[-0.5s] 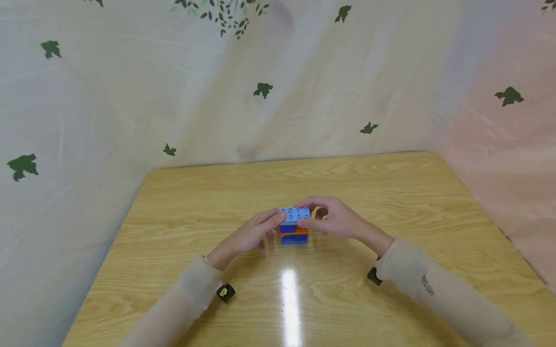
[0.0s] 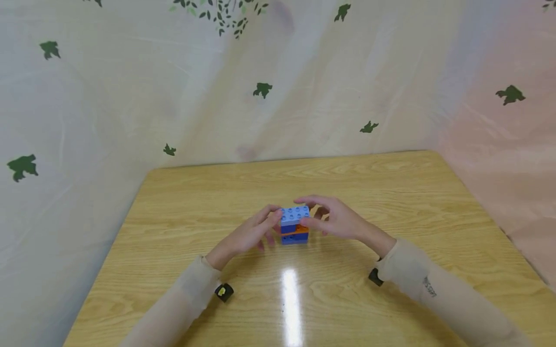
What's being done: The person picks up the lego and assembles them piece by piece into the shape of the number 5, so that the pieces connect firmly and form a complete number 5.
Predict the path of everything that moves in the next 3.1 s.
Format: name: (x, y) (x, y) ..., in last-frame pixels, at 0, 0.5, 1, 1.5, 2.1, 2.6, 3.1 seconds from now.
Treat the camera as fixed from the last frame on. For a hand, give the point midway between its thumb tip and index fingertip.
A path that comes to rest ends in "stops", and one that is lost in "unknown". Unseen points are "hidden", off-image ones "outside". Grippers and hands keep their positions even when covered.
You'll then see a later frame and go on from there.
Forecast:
right hand: (300, 214) (304, 215) (304, 216) (306, 201) (304, 200) (305, 204) (302, 206)

